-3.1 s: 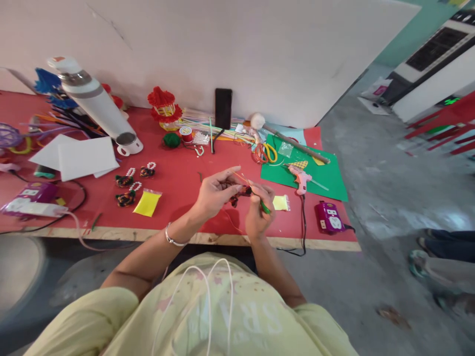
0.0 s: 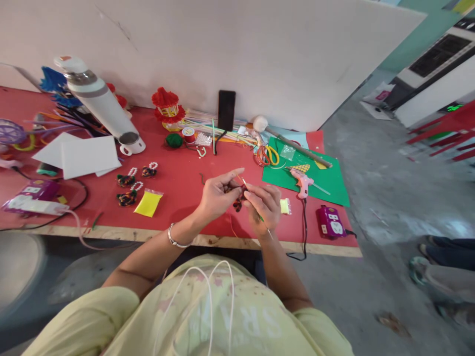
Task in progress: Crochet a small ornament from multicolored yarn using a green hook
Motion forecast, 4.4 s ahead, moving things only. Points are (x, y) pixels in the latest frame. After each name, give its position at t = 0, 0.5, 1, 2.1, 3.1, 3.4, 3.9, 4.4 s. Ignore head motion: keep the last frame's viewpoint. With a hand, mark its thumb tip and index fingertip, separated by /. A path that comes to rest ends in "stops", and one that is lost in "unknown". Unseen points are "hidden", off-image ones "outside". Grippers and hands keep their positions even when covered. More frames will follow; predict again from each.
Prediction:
green crochet hook: (257, 211) (260, 208) (271, 206) (265, 200) (263, 199) (263, 199) (265, 200) (267, 202)
left hand: (244, 191)/(246, 169) (244, 191)/(244, 171) (239, 197)/(245, 183) (246, 197)/(250, 182) (245, 193)/(245, 176) (245, 191)/(245, 177) (244, 190)/(244, 175) (243, 188)/(241, 172)
right hand: (246, 201)/(243, 195) (243, 201)/(241, 193) (252, 207)/(247, 197) (268, 193)/(260, 194) (261, 191)/(255, 192) stops

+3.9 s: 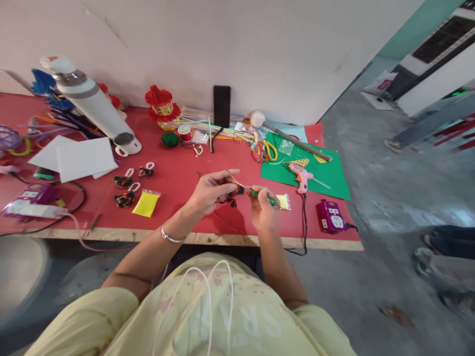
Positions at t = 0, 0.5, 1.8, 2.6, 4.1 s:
green crochet hook: (261, 197) (264, 198) (263, 203) (261, 200) (260, 187)
right hand: (260, 189)/(254, 189) (259, 190)/(253, 189) (253, 194)/(248, 190) (254, 193)/(249, 187) (262, 183)/(252, 178)

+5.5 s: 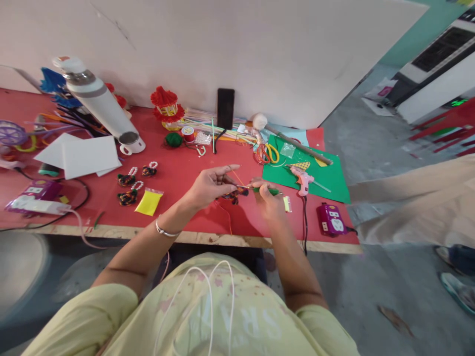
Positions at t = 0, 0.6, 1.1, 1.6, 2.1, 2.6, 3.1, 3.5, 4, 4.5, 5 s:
green crochet hook: (266, 191) (261, 210) (272, 197) (260, 204) (268, 201) (275, 201) (255, 208) (269, 204) (275, 203) (274, 201) (261, 203)
multicolored yarn crochet piece: (235, 194) (235, 194) (235, 199) (233, 194) (229, 197) (229, 204) (236, 192) (229, 210) (227, 207) (230, 206) (233, 189)
left hand: (239, 190)/(240, 167) (243, 187)/(243, 168) (241, 195)/(246, 183) (246, 189)/(242, 171) (238, 191)/(241, 177) (237, 200)/(245, 188) (245, 191)/(244, 173) (239, 199)/(245, 187) (235, 202)/(244, 192) (236, 201)/(244, 192) (243, 190)/(242, 169)
right hand: (261, 185)/(255, 186) (245, 200)/(245, 194) (263, 192)/(255, 195) (245, 195)/(243, 189) (253, 202)/(249, 193) (261, 202)/(254, 198) (243, 199)/(243, 192) (250, 207)/(245, 198) (258, 209)/(253, 200) (260, 206)/(254, 199) (245, 195)/(244, 189)

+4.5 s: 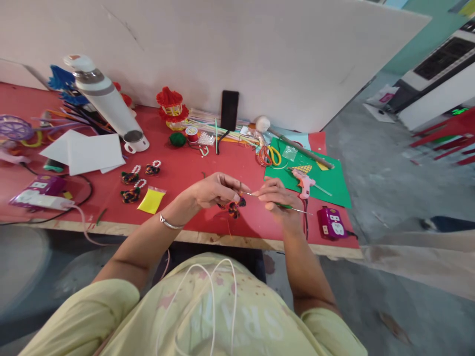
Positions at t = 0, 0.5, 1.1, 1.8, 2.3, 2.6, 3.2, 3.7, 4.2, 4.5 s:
green crochet hook: (278, 203) (264, 204) (273, 187) (266, 204) (267, 192) (264, 195) (265, 197) (268, 202) (280, 206) (281, 205)
multicolored yarn crochet piece: (234, 206) (237, 190) (237, 201) (238, 207) (231, 209) (232, 197) (234, 197) (240, 203) (230, 204) (229, 206)
left hand: (240, 201)/(248, 193) (247, 190)/(247, 170) (243, 198)/(248, 186) (240, 195)/(243, 189) (237, 199)/(244, 195) (232, 197)/(238, 200) (246, 191)/(247, 179) (247, 193)/(248, 182) (242, 198)/(247, 187) (240, 198)/(247, 190)
right hand: (265, 207)/(259, 200) (249, 196)/(248, 190) (266, 189)/(257, 190) (247, 204)/(243, 197) (261, 187)/(254, 192) (255, 191)/(248, 193) (262, 192)/(255, 188) (254, 202)/(251, 193) (261, 212)/(255, 200) (265, 209)/(257, 201)

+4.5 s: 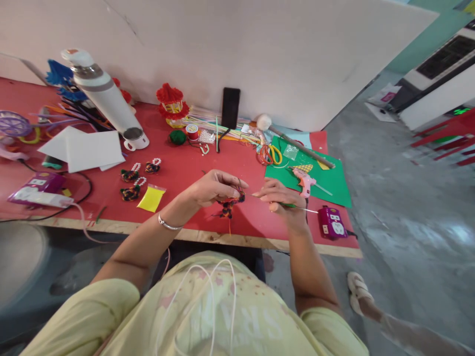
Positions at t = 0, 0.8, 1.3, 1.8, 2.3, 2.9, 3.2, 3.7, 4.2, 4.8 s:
green crochet hook: (283, 205) (276, 203) (272, 197) (271, 196) (266, 201) (273, 199) (266, 198) (250, 202) (270, 206) (281, 202)
multicolored yarn crochet piece: (229, 205) (231, 202) (239, 202) (238, 204) (235, 194) (235, 194) (243, 199) (240, 199) (231, 197) (227, 201)
left hand: (241, 197)/(247, 189) (239, 196)/(247, 185) (245, 197)/(250, 187) (246, 196)/(248, 186) (243, 188)/(245, 179) (238, 195)/(244, 191) (244, 190)/(248, 180) (251, 186)/(248, 177) (243, 191)/(245, 182) (240, 196)/(244, 191)
right hand: (266, 209)/(258, 201) (258, 206)/(254, 196) (270, 199)/(258, 197) (262, 196)/(254, 192) (248, 197)/(243, 191) (256, 200)/(250, 200) (256, 193)/(251, 190) (240, 198)/(240, 191) (256, 206)/(251, 197) (264, 206)/(256, 199)

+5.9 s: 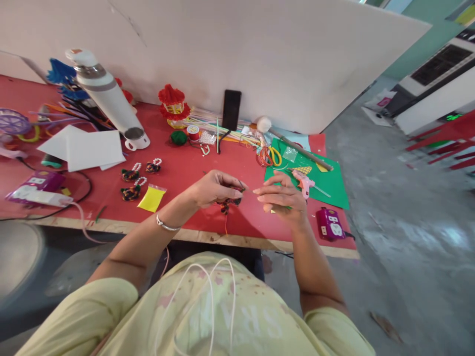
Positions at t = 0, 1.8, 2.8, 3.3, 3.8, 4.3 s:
green crochet hook: (281, 207) (278, 189) (257, 207) (272, 210) (267, 204) (258, 203)
multicolored yarn crochet piece: (229, 203) (234, 198) (236, 195) (232, 195) (244, 200) (243, 193)
left hand: (244, 198)/(248, 190) (245, 193)/(249, 182) (247, 184)/(247, 174) (239, 191)/(244, 181) (252, 194)/(254, 186) (251, 186)/(248, 169)
right hand: (261, 209)/(256, 200) (270, 189)/(266, 190) (243, 200)/(241, 194) (251, 207)/(247, 200) (254, 200)/(250, 192) (250, 198)/(251, 191)

